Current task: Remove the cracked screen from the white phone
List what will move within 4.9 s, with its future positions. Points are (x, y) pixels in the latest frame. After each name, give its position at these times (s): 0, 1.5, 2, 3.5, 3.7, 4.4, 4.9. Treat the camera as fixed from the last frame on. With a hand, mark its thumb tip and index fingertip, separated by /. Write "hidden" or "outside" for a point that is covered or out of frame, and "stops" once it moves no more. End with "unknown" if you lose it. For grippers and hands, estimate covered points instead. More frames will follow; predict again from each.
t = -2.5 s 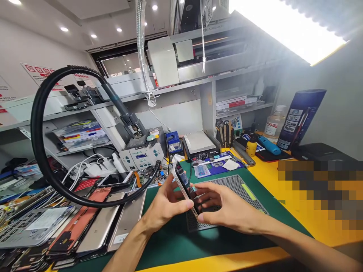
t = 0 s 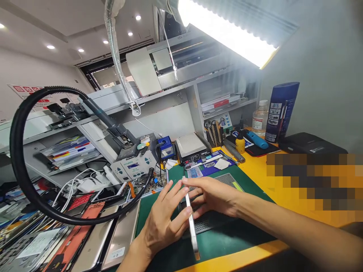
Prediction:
white phone with cracked screen: (191, 221) (176, 203) (176, 207) (187, 212) (188, 212) (189, 215) (187, 213)
left hand: (183, 212)/(192, 212) (177, 195)/(183, 187) (180, 198)/(184, 190) (193, 187)/(196, 195) (193, 188)/(196, 196) (191, 186)/(196, 192) (187, 184)/(191, 188)
right hand: (184, 180)/(181, 191) (187, 175)/(185, 177) (183, 171)/(190, 179) (192, 176)/(196, 180) (192, 177)/(197, 180) (191, 177)/(196, 181) (190, 188)/(187, 181)

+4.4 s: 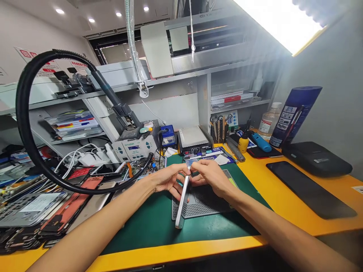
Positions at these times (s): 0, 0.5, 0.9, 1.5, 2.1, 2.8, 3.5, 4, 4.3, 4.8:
right hand: (190, 166)/(194, 170) (187, 176)/(185, 169) (186, 167)/(189, 170) (189, 168)/(192, 170) (189, 167)/(194, 170) (188, 170)/(191, 170) (184, 176)/(183, 173) (183, 178)/(182, 173) (185, 180)/(184, 174) (185, 185)/(184, 173)

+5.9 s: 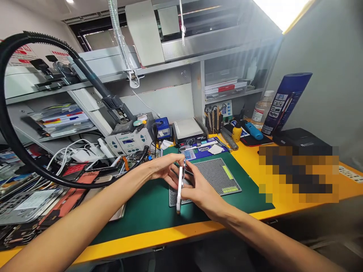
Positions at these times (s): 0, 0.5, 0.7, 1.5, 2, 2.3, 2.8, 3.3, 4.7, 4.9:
white phone with cracked screen: (180, 187) (181, 187) (180, 187) (164, 162) (127, 184) (162, 180) (186, 179) (189, 186) stops
small teal pry pick: (184, 162) (186, 162) (183, 165) (171, 175) (178, 164) (192, 148) (204, 153) stops
left hand: (184, 166)/(185, 169) (186, 167)/(187, 171) (188, 173)/(189, 167) (154, 157)/(148, 150) (118, 181)/(118, 175) (155, 177)/(148, 162) (180, 185)/(171, 162) (178, 202)/(185, 170) (169, 198)/(181, 182) (170, 197)/(183, 178)
right hand: (177, 192)/(182, 159) (178, 195)/(183, 160) (180, 199)/(183, 160) (191, 173)/(184, 157) (176, 165)/(181, 164) (191, 158)/(188, 146) (206, 193)/(187, 162) (212, 194)/(188, 169) (213, 185)/(193, 164) (213, 187)/(193, 165)

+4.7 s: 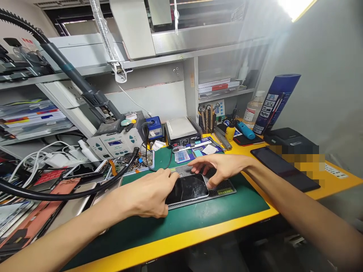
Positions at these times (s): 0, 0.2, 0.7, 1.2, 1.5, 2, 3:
white phone with cracked screen: (185, 190) (186, 190) (186, 190) (186, 189) (185, 189) (184, 189) (171, 163)
left hand: (162, 205)/(175, 187) (163, 204)/(177, 182) (163, 204)/(176, 184) (162, 202)/(182, 178) (163, 205)/(181, 182) (166, 205)/(179, 176) (159, 168)/(160, 154)
right hand: (209, 189)/(187, 166) (209, 190)/(187, 167) (209, 193)/(187, 167) (213, 201)/(186, 170) (211, 201)/(184, 172) (212, 202)/(182, 167) (171, 143)/(171, 138)

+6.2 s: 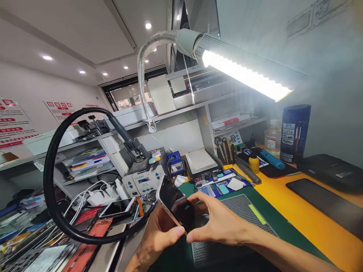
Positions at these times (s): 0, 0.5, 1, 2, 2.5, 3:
left hand: (183, 229)/(184, 197) (182, 230)/(184, 198) (184, 231)/(186, 198) (184, 231)/(186, 207) (184, 229)/(187, 201) (187, 229)/(188, 199)

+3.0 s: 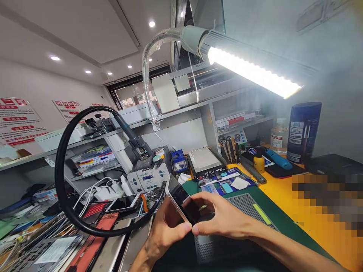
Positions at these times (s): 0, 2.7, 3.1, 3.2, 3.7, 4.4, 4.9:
white phone with cracked screen: (182, 202) (183, 204) (184, 204) (183, 204) (183, 202) (191, 215) (195, 216)
left hand: (191, 225)/(192, 197) (192, 230)/(192, 199) (194, 231)/(195, 199) (193, 231)/(192, 198) (194, 229)/(192, 195) (192, 236)/(198, 199) (195, 235)/(200, 198)

